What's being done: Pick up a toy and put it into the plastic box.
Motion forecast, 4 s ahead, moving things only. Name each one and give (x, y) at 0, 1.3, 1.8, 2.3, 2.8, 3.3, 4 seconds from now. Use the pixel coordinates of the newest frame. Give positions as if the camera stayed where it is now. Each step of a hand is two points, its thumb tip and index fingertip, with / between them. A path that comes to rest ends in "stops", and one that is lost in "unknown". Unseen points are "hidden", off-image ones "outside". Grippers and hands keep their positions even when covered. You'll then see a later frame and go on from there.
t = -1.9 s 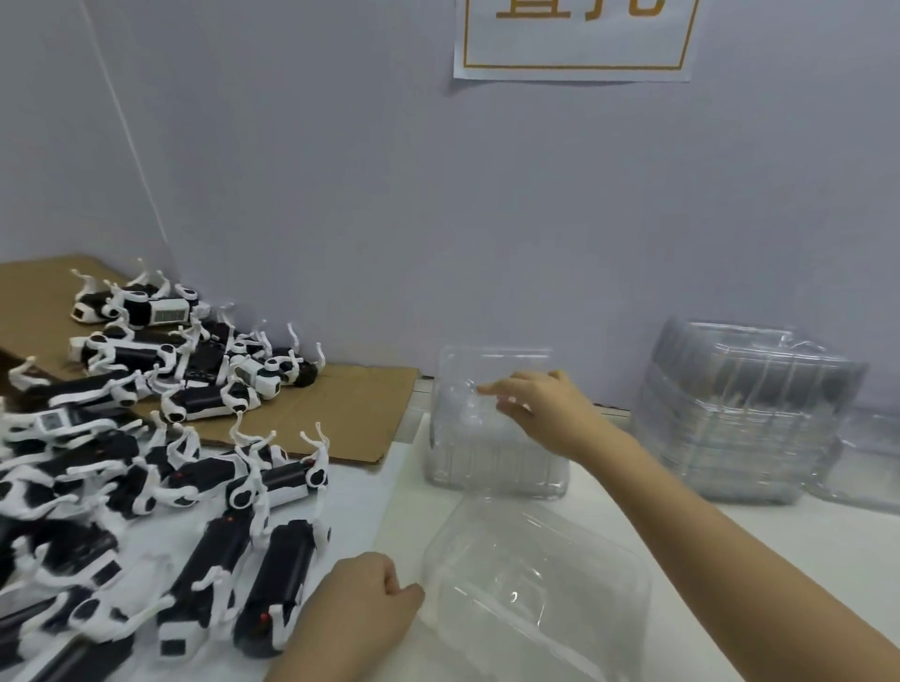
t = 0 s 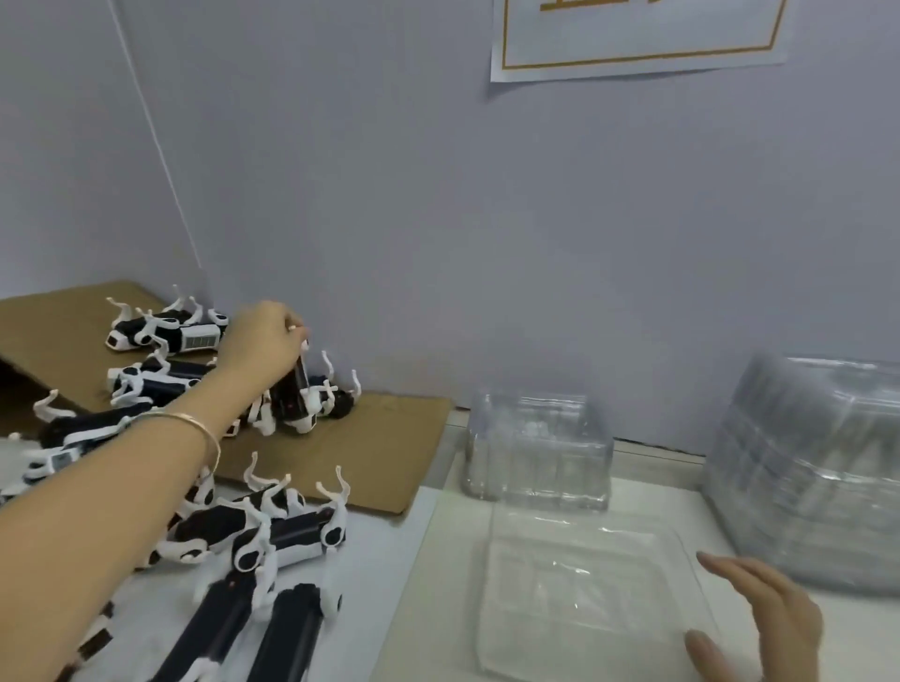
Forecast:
clear plastic box: (591, 598) (591, 598) (591, 598) (591, 598) (591, 598) (591, 598) (600, 624)
black and white robot dog toy: hidden (614, 472) (604, 472) (538, 511) (579, 489) (593, 519) (574, 567)

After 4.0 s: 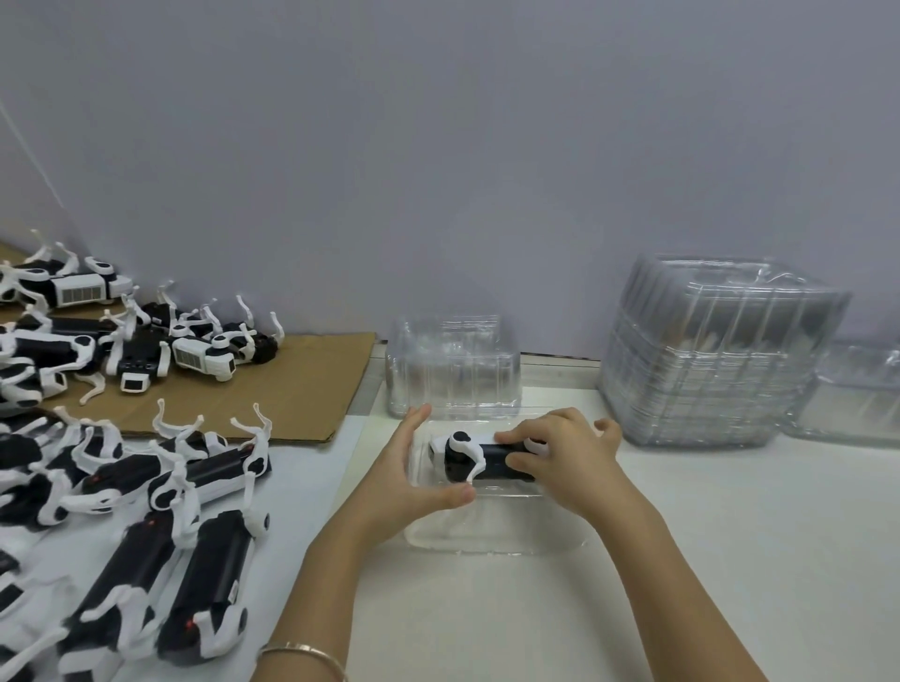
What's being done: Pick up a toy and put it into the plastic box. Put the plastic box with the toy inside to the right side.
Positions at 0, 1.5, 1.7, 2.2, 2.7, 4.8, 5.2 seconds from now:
clear plastic box: (495, 489) (488, 414) (475, 408) (477, 404) (501, 375) outside outside
black and white robot dog toy: (487, 458) (485, 404) (474, 406) (479, 397) (498, 371) outside outside
left hand: (477, 493)/(435, 397) (454, 415)/(407, 360) (440, 427)/(397, 375) (437, 413)/(392, 373) (464, 382)/(390, 323) (456, 461)/(457, 444) (448, 454)/(452, 444)
right hand: (504, 445)/(490, 431) (517, 410)/(560, 350) (484, 420)/(513, 341) (489, 410)/(524, 315) (535, 416)/(579, 331) outside (596, 449)/(574, 424)

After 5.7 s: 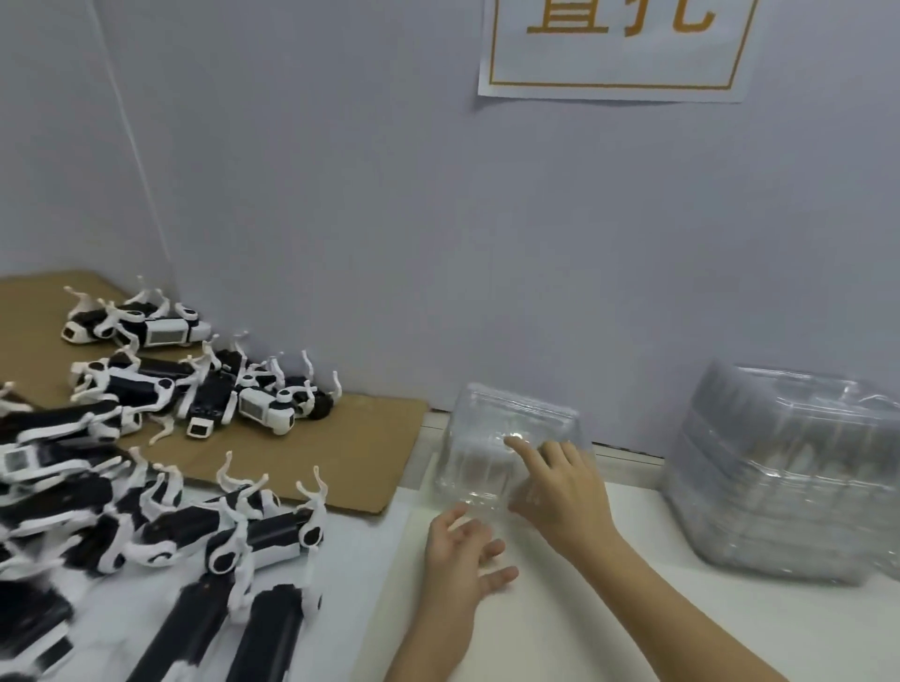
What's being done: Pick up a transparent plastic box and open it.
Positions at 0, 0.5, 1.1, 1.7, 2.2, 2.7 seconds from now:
short stack of clear plastic boxes: (509, 450) (543, 497) (540, 501) (551, 506) (535, 500) (532, 484)
clear plastic box: hidden hidden (567, 487) (564, 490) (603, 477) (627, 418)
left hand: (488, 525)/(473, 507) (533, 495)/(527, 495) (498, 492)/(502, 486) (507, 480)/(516, 496) (486, 479)/(500, 487) (467, 508)/(470, 538)
right hand: (523, 523)/(510, 451) (522, 534)/(584, 453) (569, 508)/(612, 456) (526, 526)/(585, 477) (585, 506)/(635, 466) (630, 530)/(696, 437)

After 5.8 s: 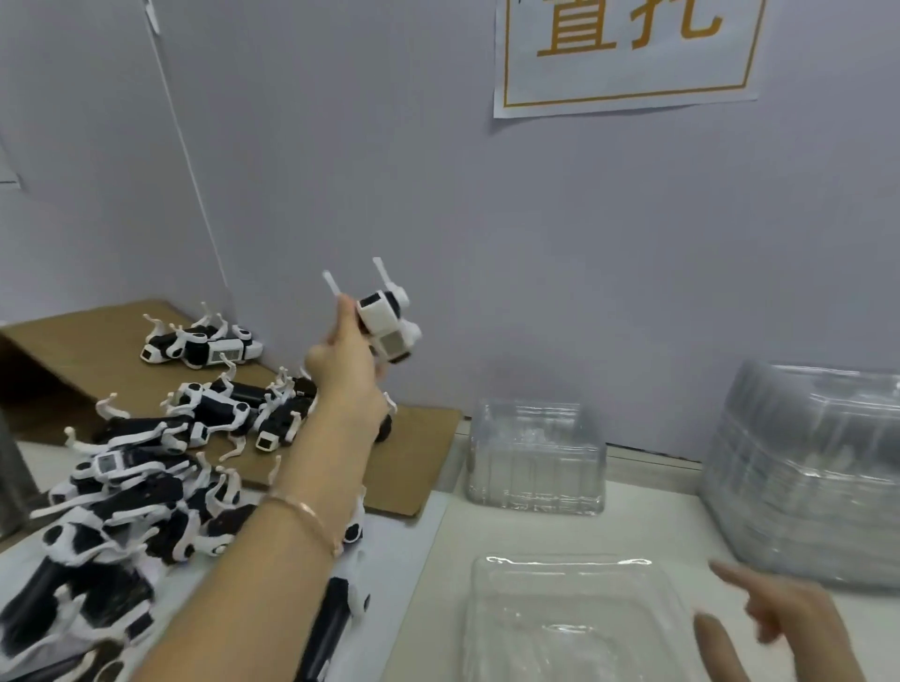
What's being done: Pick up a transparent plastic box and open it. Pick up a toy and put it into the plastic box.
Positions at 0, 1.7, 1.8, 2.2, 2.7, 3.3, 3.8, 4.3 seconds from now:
clear plastic box: (577, 626) (577, 626) (577, 626) (577, 626) outside (583, 665) (588, 654) (591, 583)
black and white robot dog toy: hidden (548, 471) (566, 482) (572, 525) (582, 547) (576, 618) (582, 619) (589, 560)

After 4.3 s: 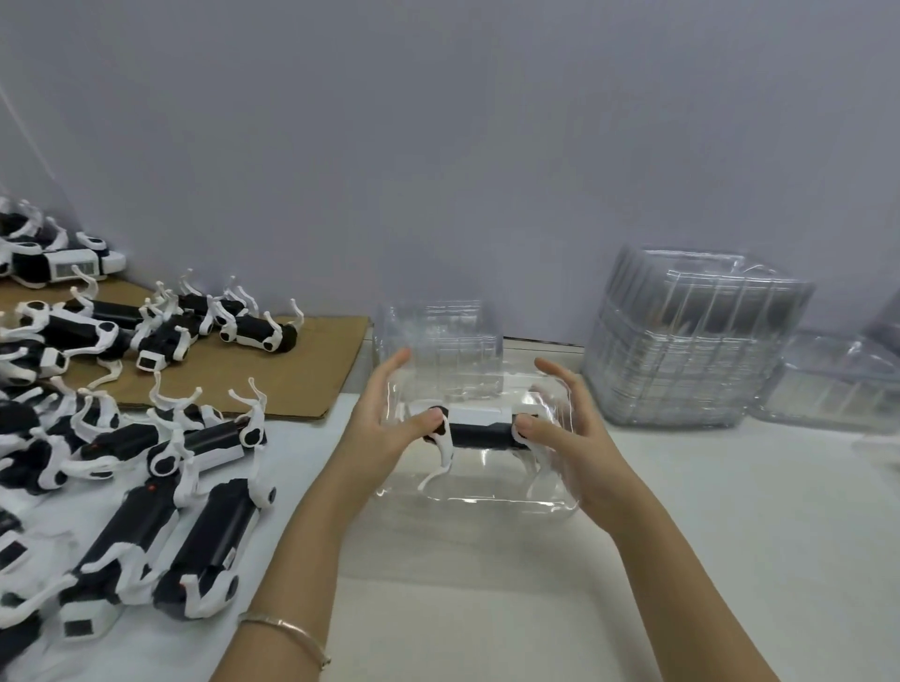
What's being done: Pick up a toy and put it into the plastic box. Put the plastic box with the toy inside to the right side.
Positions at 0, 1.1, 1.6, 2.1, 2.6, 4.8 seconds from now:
clear plastic box: (475, 443) (453, 380) (504, 394) (440, 409) (439, 388) outside
black and white robot dog toy: (478, 427) (479, 402) (517, 377) (445, 390) (462, 372) outside
left hand: (456, 413)/(415, 344) (409, 416)/(394, 372) (359, 371)/(377, 349) (448, 403)/(419, 371) (407, 413)/(401, 395) (448, 449)/(449, 440)
right hand: (504, 427)/(528, 358) (445, 439)/(416, 368) (561, 387)/(561, 347) (477, 400)/(433, 422) (507, 389)/(499, 381) (871, 459)/(848, 410)

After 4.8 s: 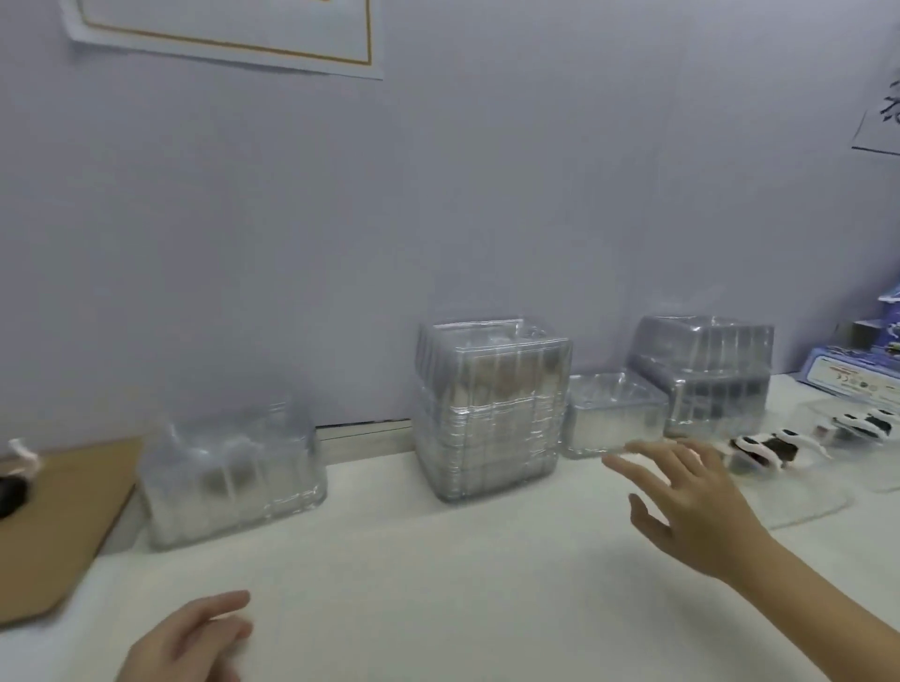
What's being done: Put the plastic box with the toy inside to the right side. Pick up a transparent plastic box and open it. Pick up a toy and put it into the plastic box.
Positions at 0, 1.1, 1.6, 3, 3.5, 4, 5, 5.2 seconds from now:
short stack of clear plastic boxes: (233, 474) (205, 523) (224, 533) (233, 508) (235, 471) stops
clear plastic box: hidden hidden (228, 533) (375, 450) (347, 557) (330, 622) stops
black and white robot dog toy: (8, 492) (8, 492) (8, 492) (8, 492) hidden hidden (354, 445) (357, 449)
left hand: (244, 602)/(250, 587) (148, 529)/(170, 509) (171, 532)/(173, 515) (180, 554)/(186, 602) unknown
right hand: (636, 488)/(611, 449) (135, 591)/(235, 459) (246, 514)/(268, 463) (322, 501)/(375, 423) unknown

